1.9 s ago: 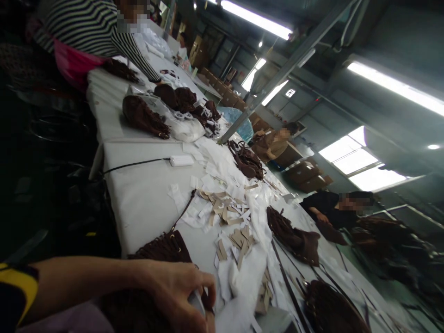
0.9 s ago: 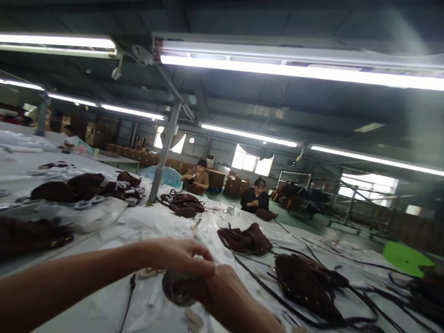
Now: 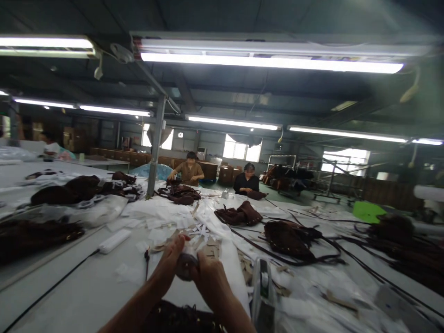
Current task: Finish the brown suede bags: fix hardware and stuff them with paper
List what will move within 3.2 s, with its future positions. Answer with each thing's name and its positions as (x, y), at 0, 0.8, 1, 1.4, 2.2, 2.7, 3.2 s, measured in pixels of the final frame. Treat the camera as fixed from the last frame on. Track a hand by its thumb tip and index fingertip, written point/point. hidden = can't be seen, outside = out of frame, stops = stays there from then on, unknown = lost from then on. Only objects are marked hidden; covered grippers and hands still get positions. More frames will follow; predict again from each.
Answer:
coiled strap wrapped in white paper: (186, 266) (191, 272) (191, 266) (191, 286) (191, 295) (186, 289) (192, 270)
left hand: (189, 237)/(191, 242) (200, 247)/(197, 251) unknown
right hand: (188, 261)/(191, 261) (192, 275)/(198, 266) (198, 267)/(191, 264) (194, 287)/(194, 282) (193, 292)/(190, 298) (191, 290)/(189, 291) unknown

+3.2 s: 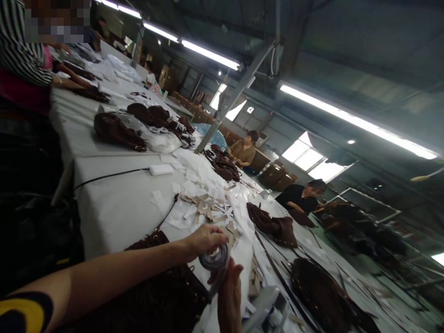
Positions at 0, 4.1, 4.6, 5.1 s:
coiled strap wrapped in white paper: (214, 256) hidden (191, 256) (192, 265)
small cardboard strip: hidden (218, 201) (206, 232) (190, 277)

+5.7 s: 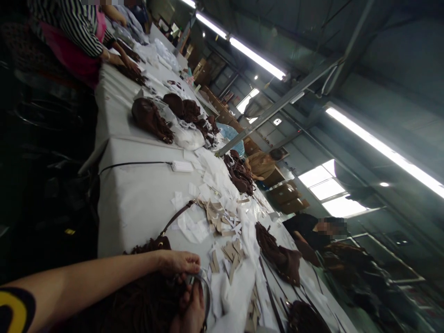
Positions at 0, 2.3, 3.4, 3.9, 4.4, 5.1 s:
coiled strap wrapped in white paper: (199, 286) (187, 277) (199, 301) (194, 292) (196, 296) (195, 297)
small cardboard strip: (195, 289) (179, 277) hidden hidden hidden hidden
left hand: (205, 272)/(197, 270) (200, 259)/(190, 252) (203, 303)/(200, 281) (193, 296)/(196, 267) (201, 304)/(199, 267) (197, 294)/(189, 290)
right hand: (198, 279)/(192, 279) (182, 279)/(174, 272) unknown

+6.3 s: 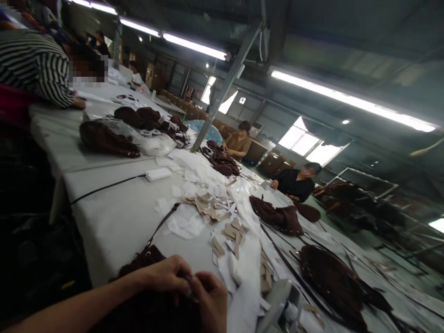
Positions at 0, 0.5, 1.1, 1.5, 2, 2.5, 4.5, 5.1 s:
coiled strap wrapped in white paper: (190, 285) (185, 285) (180, 283) (181, 276) (179, 280) (179, 276) (192, 296) (193, 293)
left hand: (189, 292)/(190, 291) (181, 306)/(196, 277) (179, 296)/(189, 279) (180, 295)/(185, 290) (178, 288)/(184, 284) (178, 287)/(181, 282) (186, 280)/(183, 275) (186, 280)/(181, 274)
right hand: (195, 277)/(194, 274) (189, 292)/(190, 293) (189, 284)/(184, 285) (188, 281)/(185, 279) (187, 279)/(181, 280) (187, 274)/(180, 283) unknown

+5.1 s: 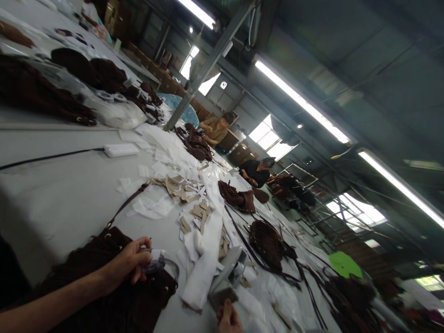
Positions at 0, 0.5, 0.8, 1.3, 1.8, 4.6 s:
coiled strap wrapped in white paper: (160, 264) (160, 266) (159, 265) (158, 266) (156, 263) (193, 269)
brown suede fringed bag: (108, 291) (108, 291) (108, 291) (108, 291) (108, 291) (107, 270)
left hand: (153, 254)/(148, 249) (154, 264)/(149, 259) (153, 266)/(149, 260) (147, 270)/(147, 263) (149, 258)/(146, 249) (134, 159)/(132, 164)
right hand: (227, 299)/(220, 306) (163, 281)/(155, 287) (156, 266)/(146, 277) unknown

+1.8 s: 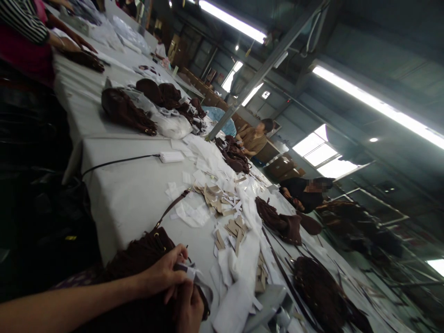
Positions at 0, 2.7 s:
coiled strap wrapped in white paper: (191, 278) (228, 301)
brown suede fringed bag: (142, 282) (151, 272)
left hand: (189, 273)/(186, 262) (187, 170)/(185, 175)
right hand: (188, 279)/(176, 290) (194, 283)/(192, 277)

